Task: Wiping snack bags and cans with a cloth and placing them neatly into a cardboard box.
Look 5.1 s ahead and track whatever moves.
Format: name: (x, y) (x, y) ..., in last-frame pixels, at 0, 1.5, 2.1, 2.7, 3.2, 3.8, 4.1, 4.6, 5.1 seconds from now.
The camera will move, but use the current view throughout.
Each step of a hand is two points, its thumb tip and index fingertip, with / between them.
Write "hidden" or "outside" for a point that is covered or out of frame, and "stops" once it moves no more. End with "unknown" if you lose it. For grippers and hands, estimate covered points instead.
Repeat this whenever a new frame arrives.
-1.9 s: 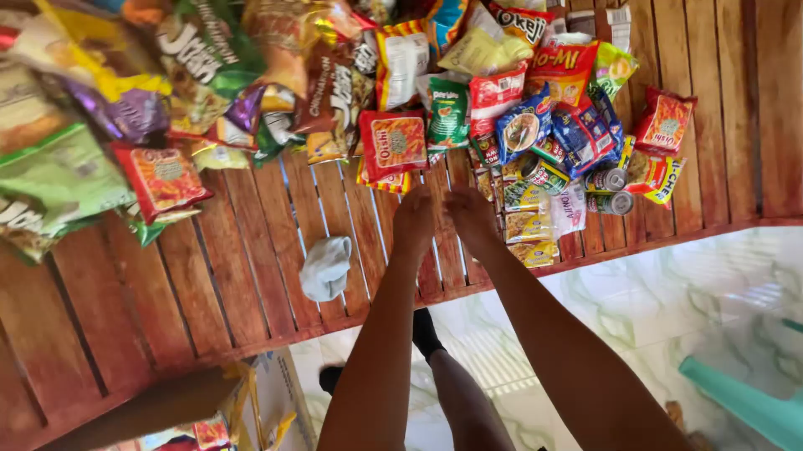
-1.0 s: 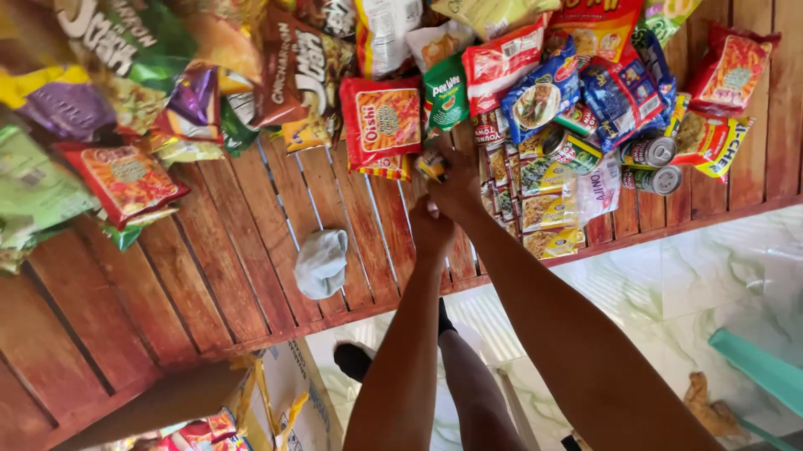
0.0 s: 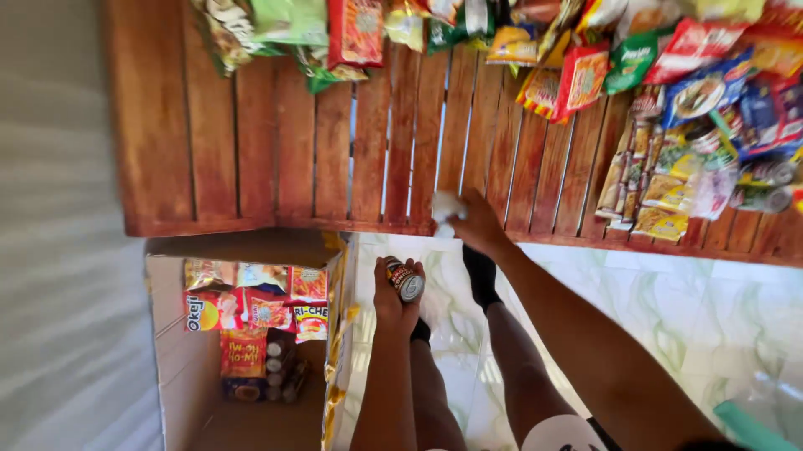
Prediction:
small can with yellow label: (403, 279) outside outside outside outside outside outside outside outside
pale grey cloth: (447, 212) outside outside outside outside outside outside outside outside
left hand: (377, 262)/(394, 262) outside outside outside outside outside outside outside outside
right hand: (449, 220)/(456, 200) outside outside outside outside outside outside outside outside

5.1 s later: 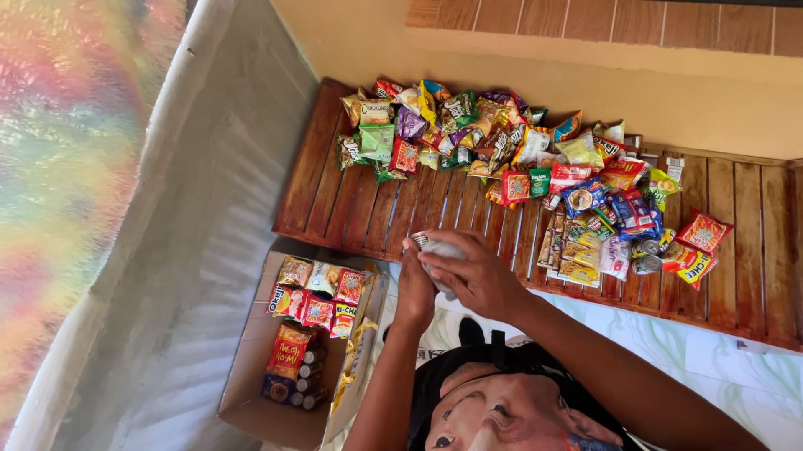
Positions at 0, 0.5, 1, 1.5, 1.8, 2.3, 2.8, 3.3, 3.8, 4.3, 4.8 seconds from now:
small can with yellow label: (424, 254) (438, 266) (436, 271) (438, 274) (443, 268) (472, 268) (412, 246) (428, 262) (432, 269) (453, 286) (460, 292)
pale grey cloth: (442, 258) (458, 262) (450, 263) (461, 276) (464, 260) (462, 263) (461, 272) (445, 254) (453, 275) (455, 265) (462, 269)
left hand: (404, 241)/(431, 235) (473, 281)/(452, 255) (459, 287)/(437, 251) (460, 286)/(439, 258) (468, 282)/(444, 250) (502, 288)/(462, 245) (379, 237)/(410, 230) (402, 255)/(430, 241) (409, 259)/(443, 251) (432, 263)/(452, 255) (436, 260)/(464, 262)
right hand: (432, 276)/(419, 256) (459, 249)/(453, 243) (448, 274)/(429, 260) (454, 282)/(444, 276) (454, 243)/(452, 234) (470, 247)/(452, 254) (464, 236)/(447, 242) (430, 265)/(442, 242) (433, 276)/(445, 252) (446, 259)/(453, 232) (448, 264)/(446, 254)

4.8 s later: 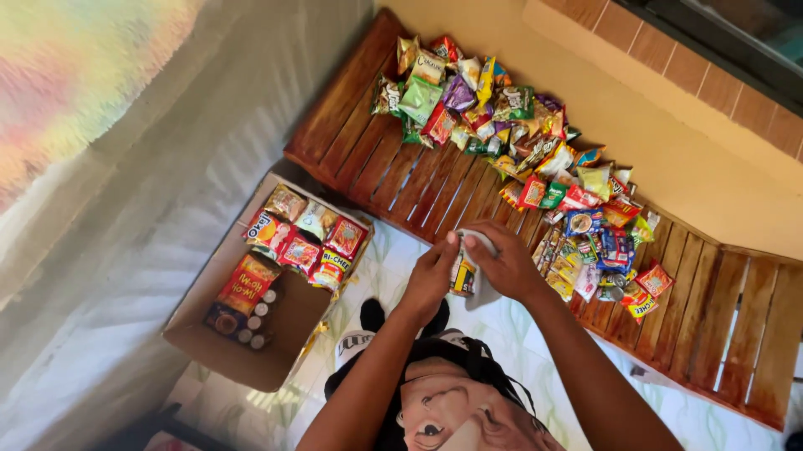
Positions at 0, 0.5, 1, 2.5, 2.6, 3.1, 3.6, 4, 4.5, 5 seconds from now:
small can with yellow label: (463, 273) (469, 280) (455, 283) (442, 250) (443, 253) (435, 245) (433, 244) (443, 239) (491, 242) (477, 242)
pale grey cloth: (478, 252) (487, 265) (481, 284) (488, 269) (491, 266) (470, 257) (457, 270) (470, 263) (514, 237) (490, 257)
left hand: (450, 236)/(471, 245) (457, 238)/(464, 237) (478, 286)/(487, 261) (433, 231)/(448, 237) (435, 232)/(450, 238) (427, 227)/(441, 230) (415, 227)/(426, 229) (450, 225)/(456, 223) (494, 257)/(492, 220) (481, 251)/(477, 223)
right hand: (468, 243)/(463, 232) (472, 233)/(469, 243) (483, 254)/(462, 254) (469, 252)/(480, 243) (470, 250)/(480, 242) (458, 282)/(447, 259) (451, 282)/(451, 255) (461, 268)/(467, 236) (517, 216)/(514, 201) (484, 229)/(481, 223)

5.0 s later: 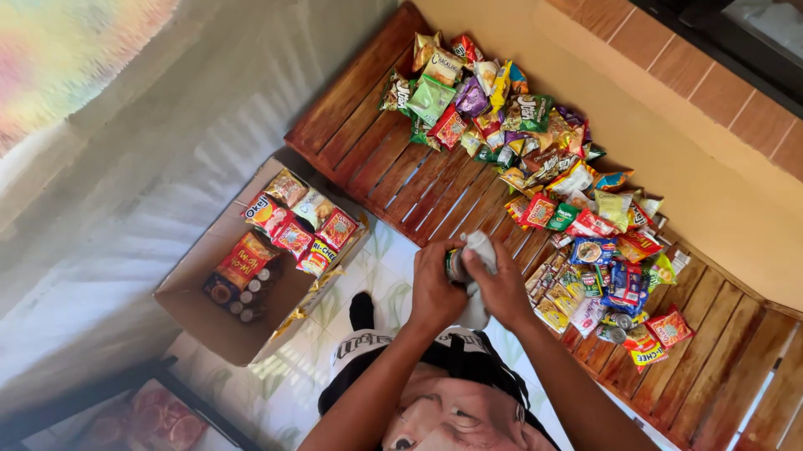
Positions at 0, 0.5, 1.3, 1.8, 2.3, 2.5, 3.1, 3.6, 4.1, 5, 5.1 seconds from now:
small can with yellow label: (458, 264) (444, 171) (445, 174) (408, 181) (281, 249) (205, 279) (207, 323) (246, 312) (231, 322) stops
pale grey cloth: (477, 273) (467, 279) (494, 257) (471, 242) stops
left hand: (461, 274)/(461, 245) (453, 255)/(446, 235) (451, 223)/(450, 229) (430, 238)/(446, 231) (349, 279)/(357, 282) (304, 302)/(312, 291) (278, 327)/(288, 320) (296, 320)/(303, 317) (295, 325)/(301, 325) (332, 297)/(335, 294) (358, 285)/(362, 282)
right hand: (468, 252)/(467, 243) (455, 249)/(463, 242) (480, 222)/(483, 222) (441, 245)/(443, 223) (358, 284)/(359, 263) (309, 307)/(295, 288) (292, 319)/(285, 315) (312, 311)/(312, 308) (305, 323)/(304, 313) (364, 309)/(360, 304) (390, 300)/(390, 293)

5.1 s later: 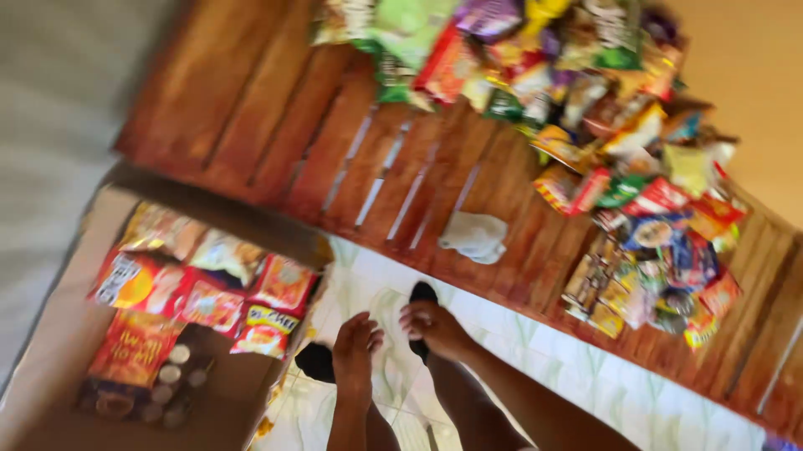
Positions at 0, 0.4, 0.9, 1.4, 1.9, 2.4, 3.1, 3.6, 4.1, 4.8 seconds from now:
pale grey cloth: (474, 237) (474, 237) (474, 237) (474, 237) (465, 210) (457, 269) (533, 311) (575, 395) (598, 395) (568, 402)
brown Mang Juan chicharron bag: (605, 115) (605, 115) (573, 67) (498, 208) (432, 263) (459, 268) outside outside outside outside
left hand: (364, 325)/(366, 316) (528, 185)/(525, 182) (571, 79)/(552, 70) (497, 163)/(504, 171) (426, 251)/(428, 246) (473, 264)/(461, 238) outside outside outside outside
right hand: (409, 324)/(405, 313) (554, 199)/(552, 192) (576, 107)/(587, 84) (523, 205)/(512, 207) (487, 214)/(500, 198) (494, 270)/(493, 240) (655, 438)/(640, 366) outside outside outside

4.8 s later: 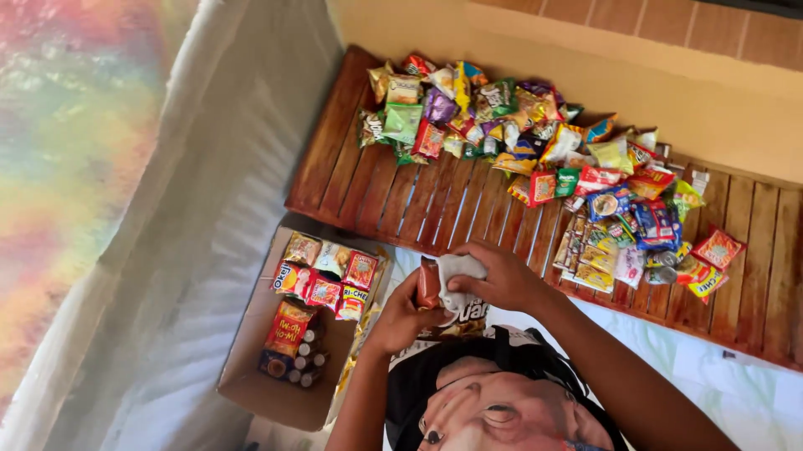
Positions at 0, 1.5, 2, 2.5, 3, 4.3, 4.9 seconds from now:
pale grey cloth: (459, 277) (472, 248) (493, 244) (485, 242) (482, 238) (476, 258) (488, 251)
brown Mang Juan chicharron bag: (452, 303) (472, 289) (472, 286) (424, 249) (430, 246) (430, 240) (435, 239)
left hand: (448, 318)/(443, 278) (449, 258)/(458, 255) (445, 259)/(460, 254) (390, 251)/(418, 240) (419, 247)/(434, 237) (420, 245)/(444, 241) (423, 238)/(439, 234)
right hand: (451, 286)/(453, 260) (468, 256)/(468, 240) (492, 249)/(502, 237) (459, 306)/(441, 279) (470, 294)/(452, 289) (475, 288)/(442, 278) (484, 277)/(471, 250)

